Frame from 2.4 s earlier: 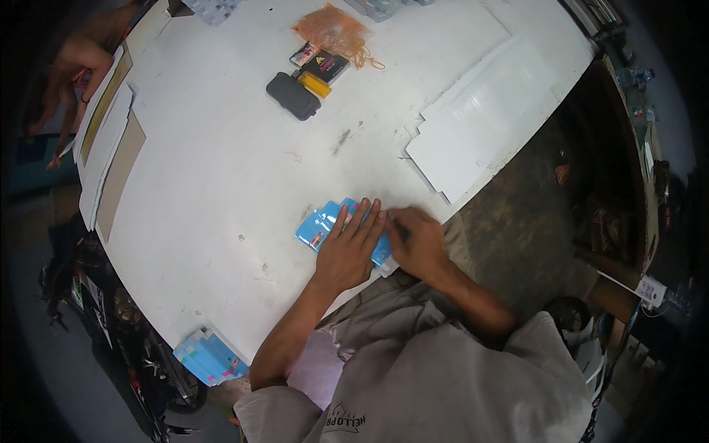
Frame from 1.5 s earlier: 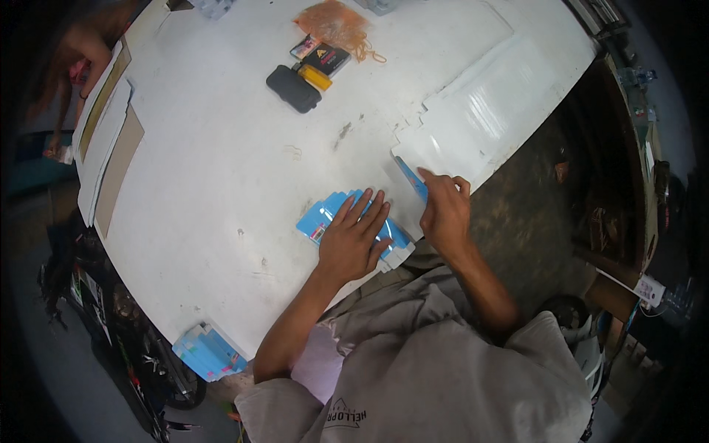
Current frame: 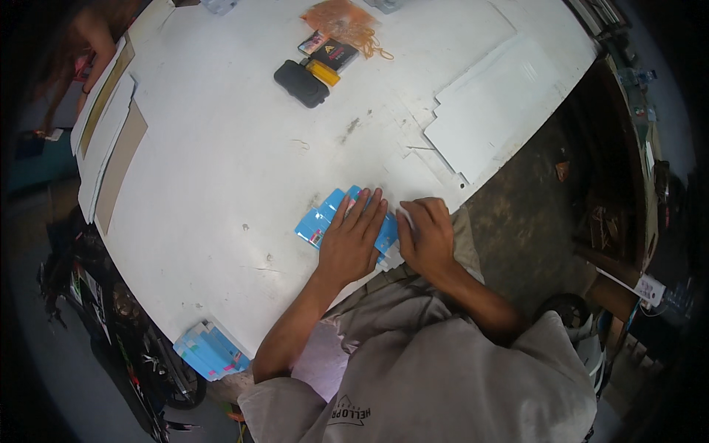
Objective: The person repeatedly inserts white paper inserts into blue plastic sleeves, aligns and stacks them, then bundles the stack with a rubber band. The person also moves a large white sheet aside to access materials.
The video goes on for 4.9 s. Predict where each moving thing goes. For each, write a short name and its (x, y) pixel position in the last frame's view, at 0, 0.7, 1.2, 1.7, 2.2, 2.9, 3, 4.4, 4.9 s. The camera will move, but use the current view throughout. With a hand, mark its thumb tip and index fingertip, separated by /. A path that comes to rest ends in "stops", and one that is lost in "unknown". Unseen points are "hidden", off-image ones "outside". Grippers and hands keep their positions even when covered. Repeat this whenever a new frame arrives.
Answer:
fanned bunch of folded blue cartons: (338, 225) (340, 223) (346, 220) (343, 218) (350, 221) (352, 222) (351, 223) (353, 218) (350, 214)
blue and white carton blank: (414, 194) (384, 206) hidden hidden hidden hidden hidden hidden hidden
blue and white carton blank: hidden hidden (409, 181) (404, 201) hidden hidden hidden hidden hidden
blue and white carton blank: hidden hidden hidden hidden hidden hidden hidden (463, 132) (399, 202)
left hand: (379, 246)/(381, 203) (384, 235)/(381, 198) (391, 232)/(394, 199) (393, 233)/(393, 197) (400, 235)/(395, 197) (403, 239)/(401, 197) (402, 239)/(400, 198) (413, 233)/(407, 186) (396, 227)/(403, 187)
right hand: (401, 221)/(399, 199) (403, 215)/(400, 191) (422, 192)/(419, 168) (422, 201)/(419, 199) (438, 187)/(437, 163) (438, 184)/(437, 158) (432, 191)/(431, 165) (455, 155)/(465, 131) (418, 203)/(418, 181)

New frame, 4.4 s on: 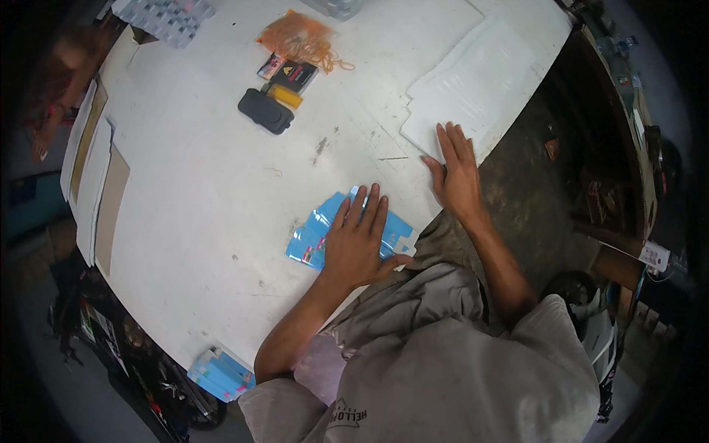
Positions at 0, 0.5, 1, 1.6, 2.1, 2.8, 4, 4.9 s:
blue and white carton blank: (438, 133) (380, 212) (384, 217) hidden hidden hidden hidden hidden
blue and white carton blank: hidden hidden hidden hidden hidden hidden (438, 142) (403, 182)
left hand: (398, 242)/(385, 197) (380, 237)/(382, 198) (381, 238)/(381, 195) (388, 228)/(382, 203) (386, 231)/(384, 196) (386, 232)/(387, 200) (402, 229)/(394, 192) (395, 225)/(389, 197)
right hand: (432, 158)/(439, 131) (400, 211)/(398, 188) (396, 213)/(389, 199) (409, 190)/(402, 169) (407, 192)/(405, 167) (408, 184)/(408, 162) (430, 160)/(431, 136) (404, 205)/(410, 179)

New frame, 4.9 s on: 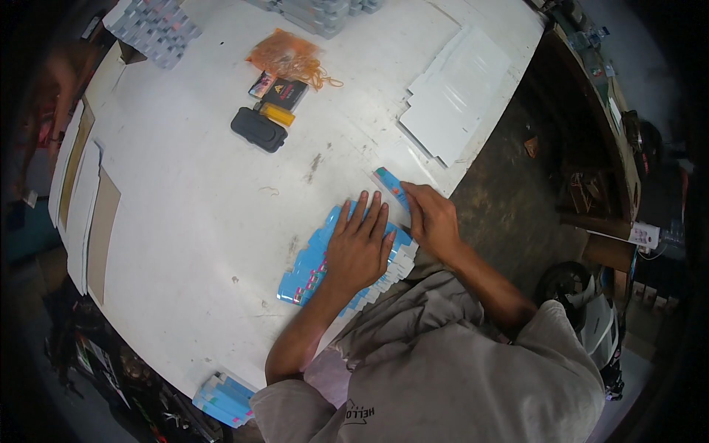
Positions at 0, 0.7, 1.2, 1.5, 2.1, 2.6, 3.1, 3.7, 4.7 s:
blue and white carton blank: hidden (406, 172) (385, 219) hidden hidden hidden hidden hidden hidden
blue and white carton blank: hidden hidden (414, 157) (397, 177) (398, 211) (396, 231) hidden hidden hidden
blue and white carton blank: hidden hidden hidden hidden (409, 137) (411, 148) (383, 216) hidden hidden
blue and white carton blank: hidden hidden hidden hidden hidden hidden hidden (408, 164) (385, 219)
left hand: (391, 234)/(383, 207) (392, 239)/(389, 204) (394, 238)/(386, 199) (392, 234)/(387, 202) (388, 239)/(387, 194) (396, 239)/(388, 199) (390, 241)/(392, 202) (400, 245)/(399, 207) (398, 242)/(397, 201)
right hand: (398, 213)/(402, 188) (410, 181)/(415, 152) (412, 184)/(409, 160) (405, 186)/(406, 163) (409, 200)/(403, 191) (426, 170)/(416, 150) (397, 212)/(389, 196) (415, 177)/(415, 153) (406, 222)/(396, 210)

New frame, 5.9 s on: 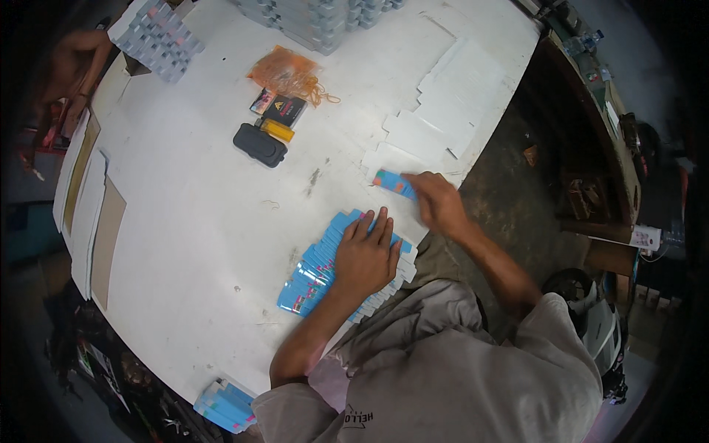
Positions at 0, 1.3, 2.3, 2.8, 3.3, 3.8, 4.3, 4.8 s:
blue and white carton blank: hidden (439, 121) (404, 181) (384, 231) hidden hidden hidden hidden
blue and white carton blank: hidden hidden hidden hidden hidden (409, 194) (408, 195) (395, 224)
left hand: (396, 247)/(387, 215) (396, 252)/(401, 215) (395, 249)/(396, 218) (402, 253)/(392, 217) (390, 249)/(392, 223) (409, 247)/(405, 213) (402, 247)/(396, 217) (387, 250)/(399, 210)
right hand: (410, 192)/(408, 168) (435, 135)/(444, 109) (412, 186)/(405, 168) (409, 248)/(404, 231) (410, 212)/(395, 190) (418, 185)/(413, 161) (412, 199)/(413, 179) (408, 211)/(403, 205)

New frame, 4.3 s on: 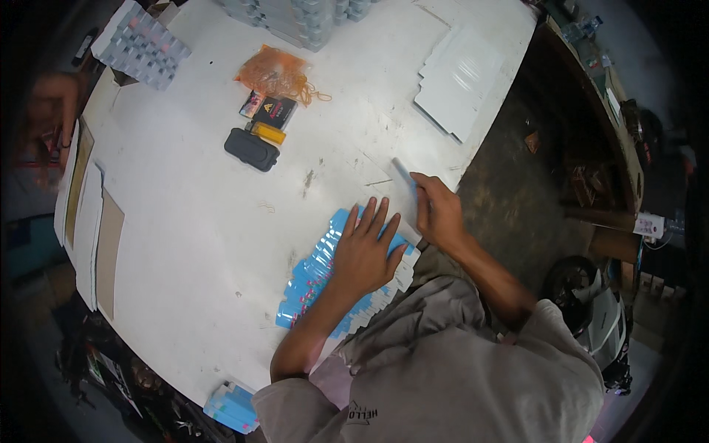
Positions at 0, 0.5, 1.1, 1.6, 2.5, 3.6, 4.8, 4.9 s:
blue and white carton blank: (408, 190) (395, 221) hidden hidden hidden hidden hidden hidden
blue and white carton blank: hidden hidden hidden (436, 121) (410, 163) (393, 227) hidden hidden
blue and white carton blank: hidden hidden hidden hidden hidden (430, 133) (393, 220) (392, 224)
left hand: (403, 244)/(396, 214) (388, 247)/(399, 207) (392, 245)/(395, 205) (405, 245)/(395, 208) (401, 240)/(394, 208) (399, 241)/(393, 203) (400, 252)/(399, 214) (399, 252)/(399, 214)
right hand: (412, 195)/(412, 174) (408, 207)/(402, 201) (430, 189)/(428, 177) (437, 136)/(440, 116) (424, 172)/(417, 154) (407, 220)/(403, 214) (413, 210)/(405, 193) (413, 216)/(404, 201)

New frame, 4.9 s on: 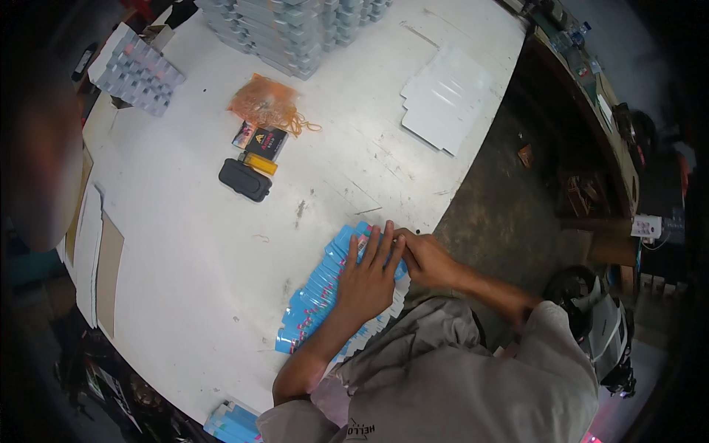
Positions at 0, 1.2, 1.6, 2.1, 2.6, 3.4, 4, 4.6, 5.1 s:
stack of white flat carton blanks: (445, 100) (445, 100) (445, 100) (445, 100) (445, 100) (445, 100) (445, 100) (436, 99) (423, 117)
blue and white carton blank: hidden (392, 189) (389, 246) hidden hidden hidden hidden hidden hidden
blue and white carton blank: hidden hidden (444, 100) (382, 237) hidden hidden hidden hidden hidden
blue and white carton blank: hidden hidden hidden (384, 195) (388, 237) hidden hidden hidden hidden
blue and white carton blank: hidden hidden hidden hidden hidden (414, 173) (381, 241) hidden hidden
left hand: (390, 273)/(390, 236) (394, 263)/(386, 227) (396, 265)/(386, 227) (389, 265)/(389, 225) (396, 259)/(383, 222) (394, 253)/(384, 224) (384, 268)/(388, 223) (393, 265)/(384, 231) (393, 261)/(383, 228)
right hand: (403, 238)/(395, 223) (408, 209)/(398, 190) (438, 126)/(441, 106) (400, 236)/(394, 229) (394, 231)/(386, 215) (411, 206)/(417, 178) (391, 241)/(391, 232) (432, 101)/(447, 56) (402, 210)/(402, 183)

